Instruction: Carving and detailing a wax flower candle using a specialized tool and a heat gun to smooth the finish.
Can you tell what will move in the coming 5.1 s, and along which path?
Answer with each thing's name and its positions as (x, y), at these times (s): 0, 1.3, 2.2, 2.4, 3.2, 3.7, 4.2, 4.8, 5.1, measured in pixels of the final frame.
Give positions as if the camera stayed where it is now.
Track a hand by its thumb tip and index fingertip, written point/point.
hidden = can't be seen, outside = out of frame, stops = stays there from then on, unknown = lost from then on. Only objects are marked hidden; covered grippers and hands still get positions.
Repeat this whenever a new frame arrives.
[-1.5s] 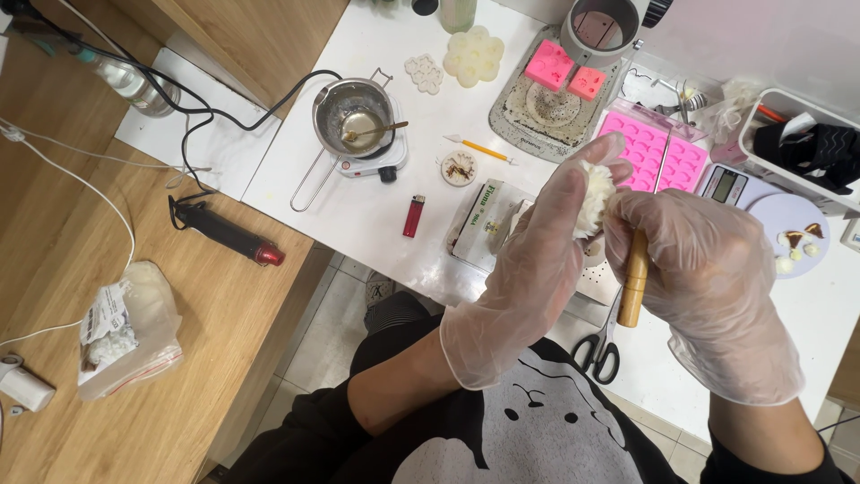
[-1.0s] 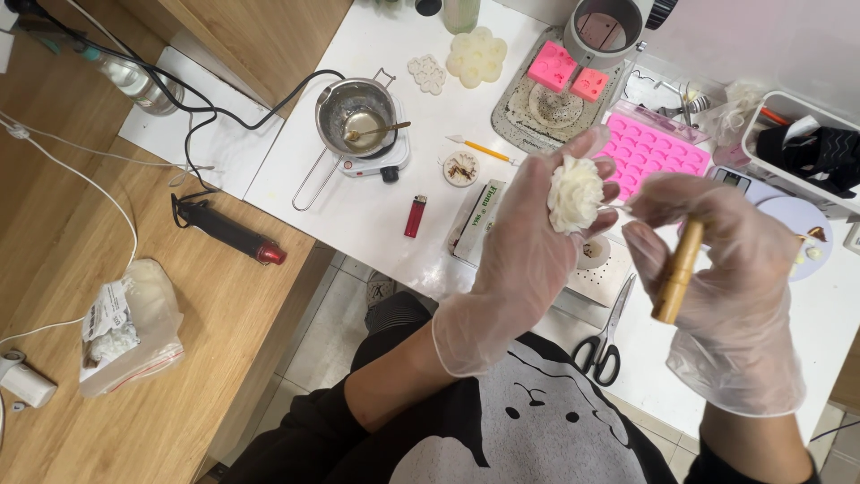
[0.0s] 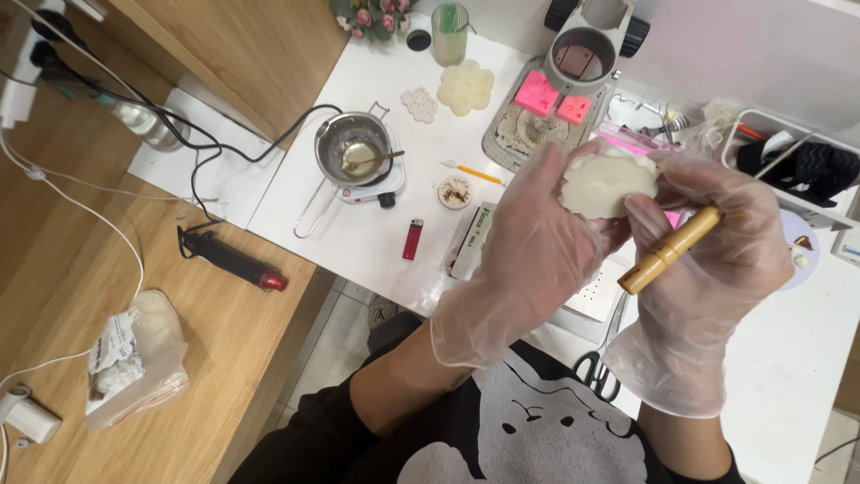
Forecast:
white wax flower candle: (607, 184) (796, 95) (801, 116) (797, 114) (424, 173) (244, 227) (407, 200) (517, 232) (507, 229)
wooden-handled awl: (696, 229) (851, 240) (838, 261) (832, 259) (632, 238) (453, 222) (450, 246) (548, 326) (558, 312)
left hand: (546, 133)/(618, 143) (746, 19)/(852, 35) (755, 38)/(851, 77) (748, 34)/outside (384, 150)/(431, 143) (210, 212)/(251, 201) (399, 186)/(428, 185) (517, 249)/(529, 217) (513, 250)/(525, 219)
right hand: (629, 202)/(682, 192) (821, 167)/(848, 184) (805, 186)/(838, 199) (796, 186)/(824, 204) (595, 219)/(617, 215) (430, 215)/(430, 221) (436, 245)/(444, 241) (529, 312)/(526, 314) (539, 300)/(536, 301)

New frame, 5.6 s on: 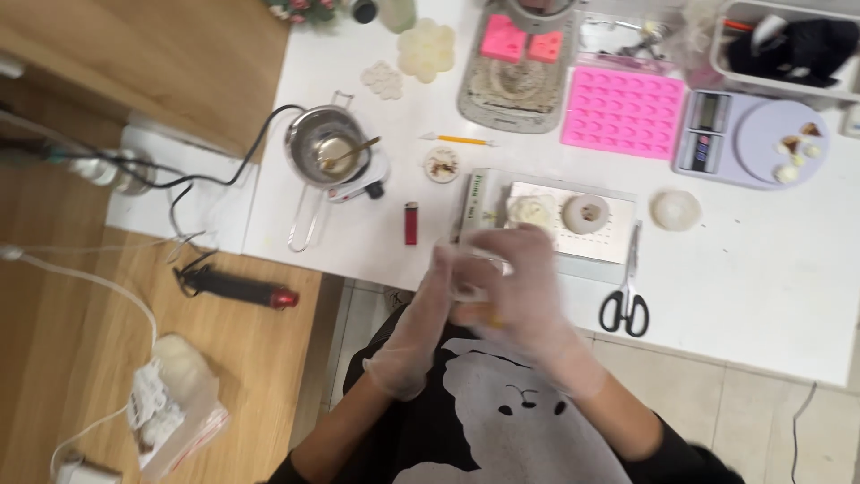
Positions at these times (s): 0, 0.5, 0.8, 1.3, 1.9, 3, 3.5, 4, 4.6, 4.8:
white wax flower candle: (533, 212) (533, 212) (533, 212) (533, 212) (533, 212) (533, 212) (533, 212) (533, 212) (509, 217) (507, 215)
wooden-handled awl: (489, 315) (300, 296) (298, 277) (360, 244) (413, 233) (425, 234) (389, 243) (394, 242) (387, 240) (387, 240)
red lighter: (410, 223) (410, 223) (410, 217) (588, 224) (585, 183) (514, 213) (639, 241) (650, 264) (660, 257) (660, 257)
left hand: (453, 262)/(479, 273) (288, 280)/(323, 275) (315, 270)/(340, 267) (376, 225)/(398, 235) (429, 219)/(445, 229) (441, 233)/(451, 244) (396, 246)/(396, 251) (411, 245)/(385, 232) (518, 241)/(506, 189) (516, 237)/(503, 188)
right hand: (444, 293)/(458, 271) (405, 251)/(429, 214) (404, 224)/(418, 211) (554, 208)/(558, 200) (557, 191)/(559, 171) (472, 224)/(469, 202) (606, 231)/(618, 216) (642, 265)/(657, 255) (647, 264)/(664, 247) (646, 265)/(665, 245)

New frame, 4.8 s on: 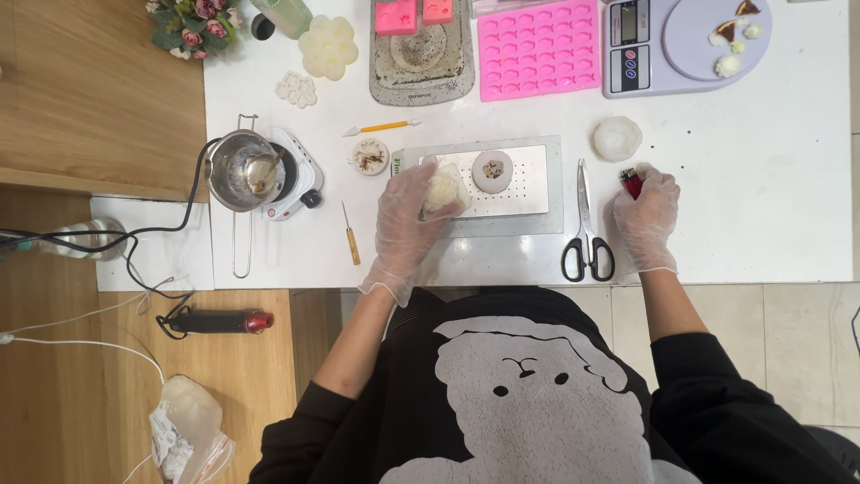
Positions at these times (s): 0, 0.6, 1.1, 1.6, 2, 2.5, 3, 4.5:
white wax flower candle: (441, 190) (418, 172) (373, 165) (388, 166) (418, 194) (445, 200) (441, 207) (441, 207)
wooden-handled awl: (351, 239) (351, 239) (351, 239) (351, 239) (351, 239) (351, 239) (350, 238) (329, 265)
red lighter: (632, 186) (625, 208) (625, 208) (625, 208) (625, 208) (625, 208) (621, 188) (352, 281)
left hand: (461, 208)/(433, 162) (431, 174)/(399, 142) (314, 156)/(372, 119) (317, 147)/(405, 105) (442, 189)/(419, 149) (472, 215)/(444, 166) (358, 244)/(335, 248) (316, 283)/(294, 267)
right hand: (625, 196)/(642, 170) (477, 177)/(444, 189) (446, 206)/(440, 157) (488, 190)/(479, 169) (663, 130)/(675, 111) (660, 196)/(668, 183) (631, 189)/(642, 177) (410, 215)/(421, 264)

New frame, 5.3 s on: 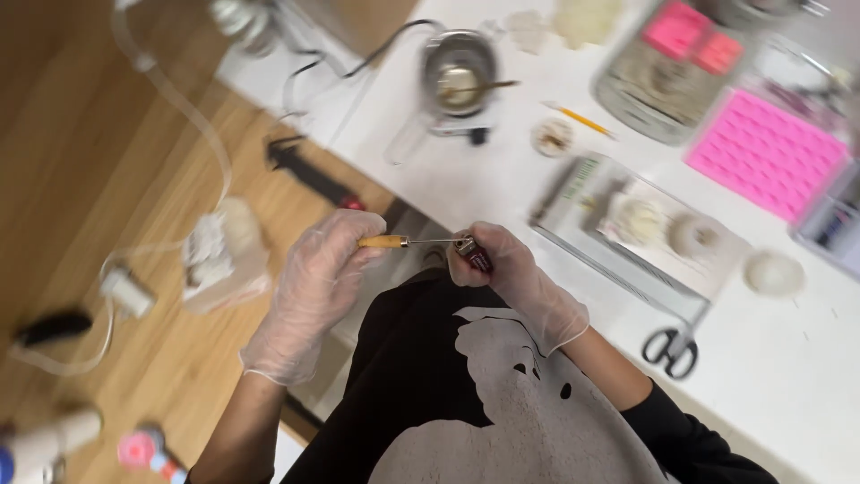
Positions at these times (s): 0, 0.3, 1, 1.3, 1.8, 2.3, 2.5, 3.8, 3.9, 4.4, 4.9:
wooden-handled awl: (395, 241) (180, 312) (86, 209) (95, 204) (95, 210) (107, 211) (104, 210) (114, 214) (117, 215) (122, 198) (198, 187)
red lighter: (474, 254) (250, 289) (202, 152) (185, 163) (192, 169) (200, 168) (205, 168) (220, 172) (222, 170) (304, 157) (384, 157)
left hand: (380, 250)/(372, 227) (212, 315)/(194, 302) (125, 218)/(107, 224) (134, 219)/(117, 223) (135, 220)/(119, 223) (145, 221)/(129, 227) (145, 220)/(127, 223) (160, 221)/(145, 226) (160, 218)/(148, 225) (179, 209)/(193, 208) (243, 201)/(267, 197)
right hand: (477, 225)/(472, 277) (313, 236)/(339, 277) (197, 122)/(222, 151) (185, 139)/(216, 166) (186, 142)/(217, 170) (194, 143)/(225, 170) (199, 142)/(230, 171) (207, 146)/(237, 175) (211, 145)/(238, 175) (307, 153)/(318, 170) (370, 200)/(391, 169)

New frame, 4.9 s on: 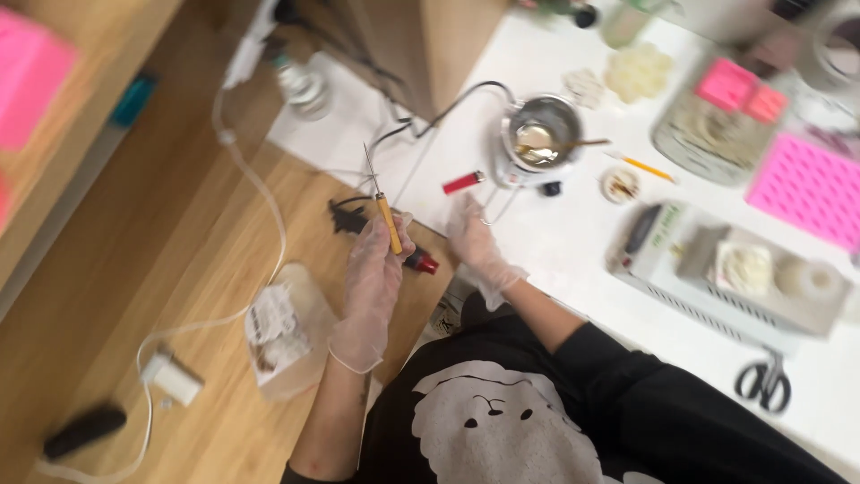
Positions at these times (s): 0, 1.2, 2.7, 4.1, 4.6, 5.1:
white wax flower candle: (746, 268) (746, 268) (746, 268) (743, 267) (764, 281) outside
wooden-handled awl: (384, 210) (767, 259) outside outside outside outside
small white hot plate: (532, 172) (532, 172) (524, 161) (571, 118) stops
steel melting pot with spoon: (542, 132) (542, 132) (536, 112) (605, 67) stops
left hand: (378, 224)/(397, 220) (519, 219)/(539, 229) (491, 168)/(493, 167) (714, 290)/(760, 244) (737, 307)/(771, 250) (830, 210)/(831, 199)
right hand: (453, 222)/(473, 192) (731, 274)/(752, 254) (838, 337)/outside outside outside outside

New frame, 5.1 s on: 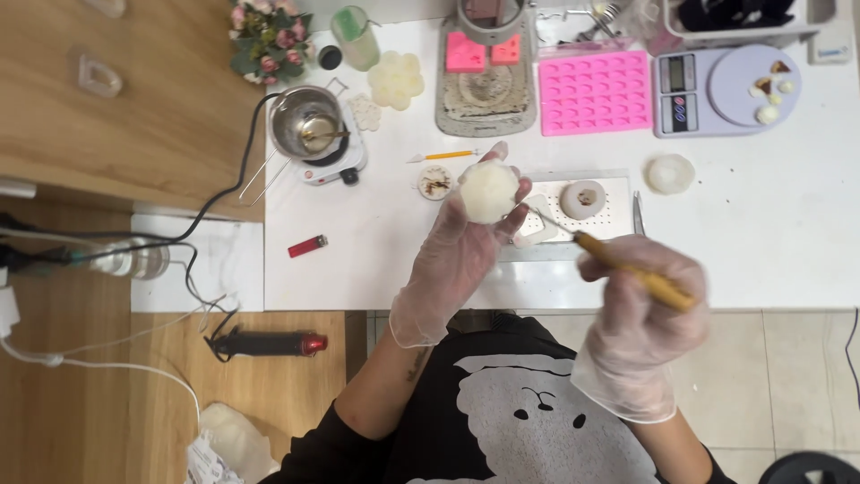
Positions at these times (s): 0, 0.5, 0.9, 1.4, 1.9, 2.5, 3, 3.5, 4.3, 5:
white wax flower candle: (488, 191) (476, 196) (481, 199) (484, 200) (481, 199) (489, 221) (485, 239) (490, 245) (459, 229) (446, 208)
wooden-handled awl: (607, 255) (564, 251) (564, 254) (572, 253) (574, 250) (639, 177) (555, 157) (580, 158) (709, 252) (565, 269)
left hand: (449, 198)/(499, 151) (438, 210)/(489, 156) (446, 212)/(497, 161) (449, 215)/(500, 162) (443, 215)/(498, 160) (520, 262)/(501, 189) (511, 267)/(491, 189) (513, 282)/(488, 205) (489, 251)/(444, 186) (468, 230)/(434, 176)
right hand: (630, 257)/(634, 253) (573, 260)/(586, 248) (579, 261)/(583, 253) (587, 260)/(590, 251) (590, 257)/(594, 248) (600, 200)/(629, 187) (506, 212)/(539, 193) (522, 208)/(566, 184) (584, 281)/(596, 264) (606, 332)/(571, 314)

